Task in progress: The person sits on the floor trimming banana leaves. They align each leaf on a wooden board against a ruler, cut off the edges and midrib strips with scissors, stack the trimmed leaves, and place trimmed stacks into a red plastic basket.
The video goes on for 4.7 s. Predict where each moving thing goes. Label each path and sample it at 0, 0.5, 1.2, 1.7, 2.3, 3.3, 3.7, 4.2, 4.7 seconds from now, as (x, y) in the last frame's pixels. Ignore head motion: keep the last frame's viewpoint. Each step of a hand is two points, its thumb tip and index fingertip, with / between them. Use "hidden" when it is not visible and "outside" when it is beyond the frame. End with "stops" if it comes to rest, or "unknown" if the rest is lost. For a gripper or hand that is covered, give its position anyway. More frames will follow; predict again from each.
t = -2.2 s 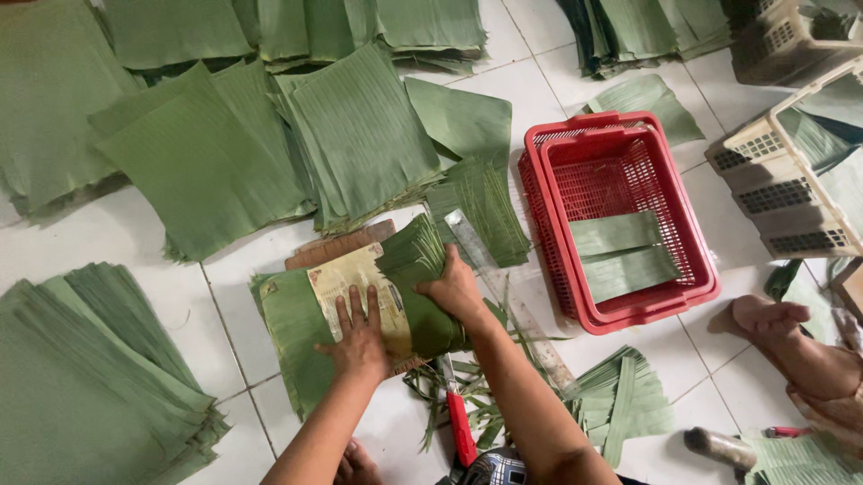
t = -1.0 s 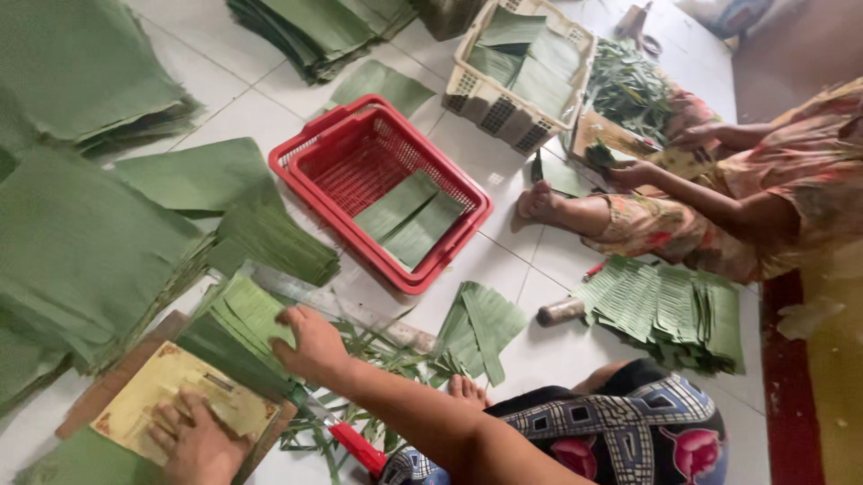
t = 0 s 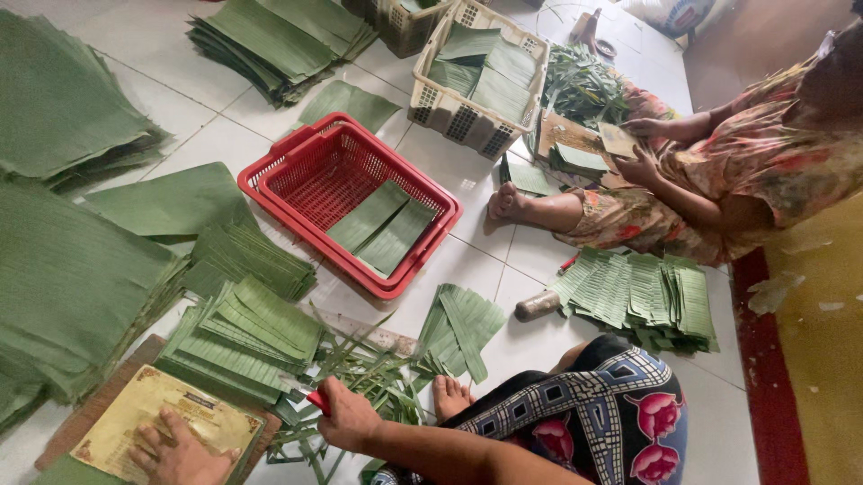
red utility knife: (317, 400) (306, 402) (300, 378) (186, 380) (246, 408) (311, 418) stops
stack of narrow cut banana leaves: (247, 341) (247, 341) (247, 341) (247, 341) (247, 341) (228, 351) (223, 357) stops
left hand: (241, 443)/(157, 399) (241, 446)/(158, 402) (243, 448)/(168, 410) (244, 449)/(172, 406) (243, 451)/(168, 409) (241, 453)/(188, 399) stops
right hand: (324, 418)/(324, 394) (312, 423)/(312, 400) (299, 395)/(310, 382) (196, 393)/(216, 375) (267, 422)/(279, 405) (246, 348)/(270, 317) (228, 366)/(252, 330) (222, 368)/(250, 324) (222, 365)/(239, 326)

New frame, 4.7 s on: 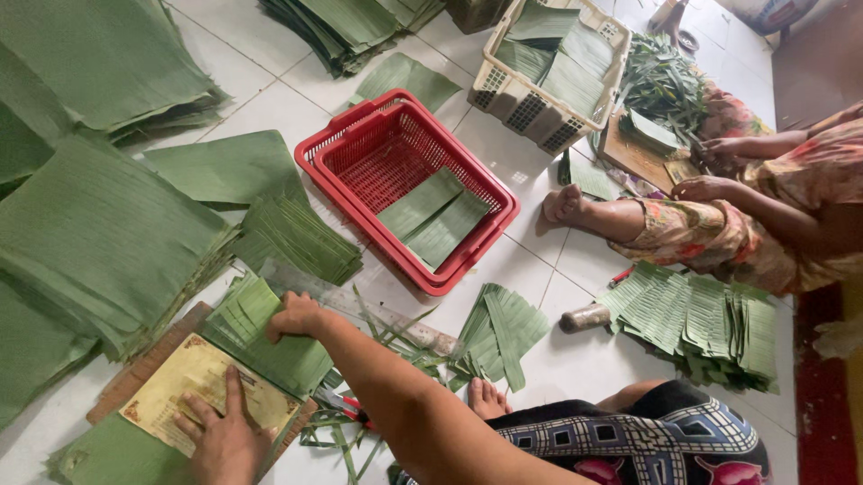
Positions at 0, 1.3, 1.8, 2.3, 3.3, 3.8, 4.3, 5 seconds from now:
red utility knife: (351, 407) (351, 407) (351, 407) (351, 407) (358, 407) (362, 406) (379, 344) (393, 349)
stack of narrow cut banana leaves: (267, 334) (267, 338) (300, 315) (303, 233) (288, 248) stops
stack of rectangular banana leaves: (121, 454) (121, 454) (121, 454) (121, 454) (121, 454) (121, 454) (121, 454) outside
pile of thin leaf trimmings: (415, 358) (415, 358) (415, 358) (415, 358) (413, 379) (415, 385) (417, 406) outside
left hand: (276, 427)/(230, 368) (276, 431)/(234, 366) (278, 431)/(233, 367) (281, 432)/(236, 370) (271, 426)/(217, 372) (267, 421)/(217, 371) (275, 426)/(220, 378) (270, 407)/(248, 387)
right hand: (264, 341)/(281, 301) (270, 352)/(275, 301) (302, 308)/(295, 275) (297, 232)/(304, 194) (350, 445)/(339, 401) (375, 421)/(367, 397) (393, 364)/(388, 334) (79, 426)/(62, 416)

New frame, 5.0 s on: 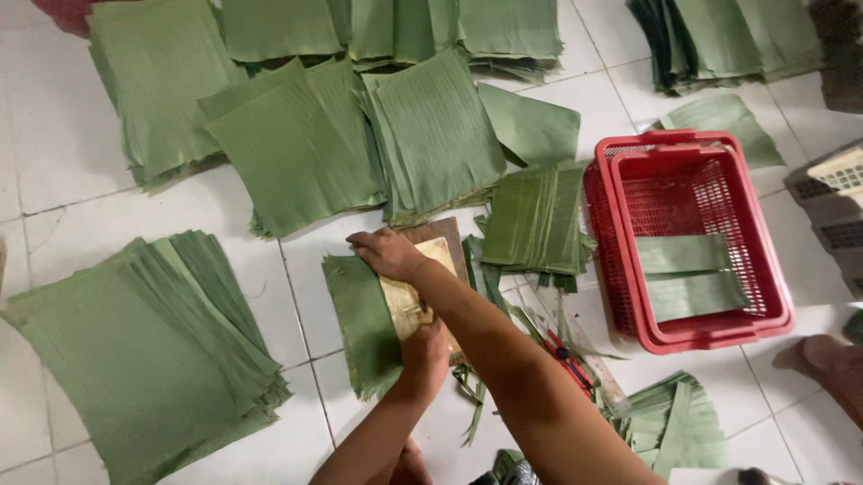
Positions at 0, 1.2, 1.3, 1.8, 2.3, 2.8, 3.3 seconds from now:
yellow template card: (423, 294) (430, 308) (430, 319) (399, 311) (388, 316) (399, 307) (410, 300)
stack of rectangular banana leaves: (374, 321) (370, 339) (367, 343) (445, 288) (431, 297) (391, 311) (366, 320)
left hand: (442, 328)/(435, 301) (435, 354)/(444, 320) (453, 374)/(457, 347) (344, 314)/(372, 314) (368, 322)/(365, 319) (363, 324)/(362, 318) (353, 326)/(350, 322)
right hand: (350, 250)/(343, 236) (381, 302)/(355, 281) (384, 311)/(366, 297) (446, 307)/(459, 293) (480, 310)/(503, 294) (410, 311)/(442, 290) (419, 304)/(443, 281)

